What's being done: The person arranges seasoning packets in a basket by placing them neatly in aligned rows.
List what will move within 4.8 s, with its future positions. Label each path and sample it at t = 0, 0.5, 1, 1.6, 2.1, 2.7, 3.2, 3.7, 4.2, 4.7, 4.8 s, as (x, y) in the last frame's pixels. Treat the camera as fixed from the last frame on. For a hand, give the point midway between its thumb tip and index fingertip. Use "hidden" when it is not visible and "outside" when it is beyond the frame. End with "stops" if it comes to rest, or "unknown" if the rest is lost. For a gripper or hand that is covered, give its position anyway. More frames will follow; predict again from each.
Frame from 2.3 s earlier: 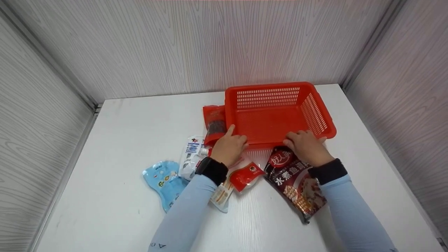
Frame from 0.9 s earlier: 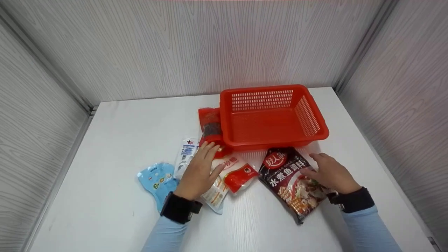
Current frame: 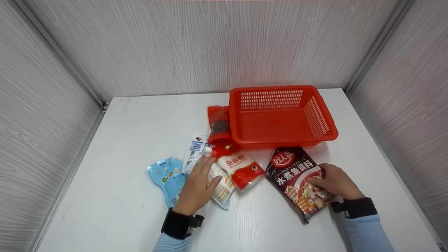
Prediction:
dark fish seasoning packet: (299, 181) (298, 183) (303, 185) (304, 183) (292, 167) (262, 148) (257, 139) (256, 143) (261, 152) stops
left hand: (217, 164) (215, 162) (215, 162) (215, 163) (225, 162) (247, 153) (242, 146) (240, 150) (244, 158) stops
right hand: (308, 171) (308, 173) (309, 173) (310, 175) (302, 162) (274, 144) (266, 140) (265, 144) (266, 150) stops

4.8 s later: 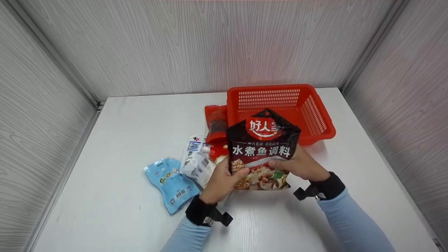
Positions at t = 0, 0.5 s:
dark fish seasoning packet: (262, 151) (274, 139)
left hand: (245, 158) (245, 148)
right hand: (267, 148) (278, 139)

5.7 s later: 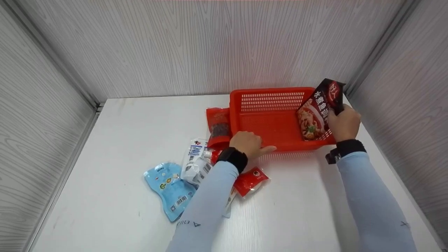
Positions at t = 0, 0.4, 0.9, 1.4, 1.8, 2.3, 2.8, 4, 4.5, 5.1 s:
left hand: (260, 148) (260, 148) (260, 148) (260, 148) (260, 148) (264, 138) (239, 130) (215, 161) (215, 167) (213, 171)
right hand: (330, 104) (333, 105) (332, 108) (332, 109) (332, 110) (334, 110) (345, 113) (273, 156) (255, 161) (238, 166)

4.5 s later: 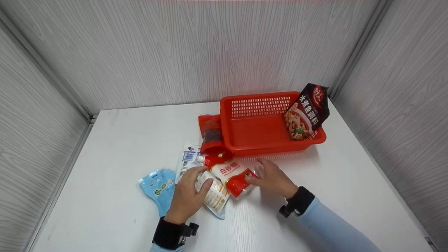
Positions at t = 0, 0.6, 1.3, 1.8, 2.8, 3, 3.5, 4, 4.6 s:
red and white sugar pouch: (230, 174) (228, 173) (226, 173) (227, 173) (241, 183) (241, 183) (240, 183) (245, 188) (253, 189)
left hand: (208, 170) (206, 174) (207, 176) (209, 175) (210, 177) (211, 177) (212, 177) (212, 177) (216, 176)
right hand: (247, 163) (231, 168) (230, 175) (230, 177) (248, 183) (252, 178) (252, 182) (255, 183) (260, 185)

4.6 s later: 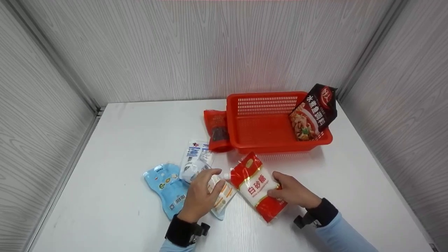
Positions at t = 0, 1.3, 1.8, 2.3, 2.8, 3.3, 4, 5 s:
red and white sugar pouch: (258, 186) (253, 155) (251, 137) (248, 141) (255, 151) (259, 155) (262, 159) (261, 164)
left hand: (221, 172) (216, 145) (234, 143) (236, 144) (241, 151) (245, 154) (248, 159) (248, 156)
right hand: (264, 183) (262, 157) (258, 143) (254, 145) (264, 145) (264, 148) (261, 152) (261, 154)

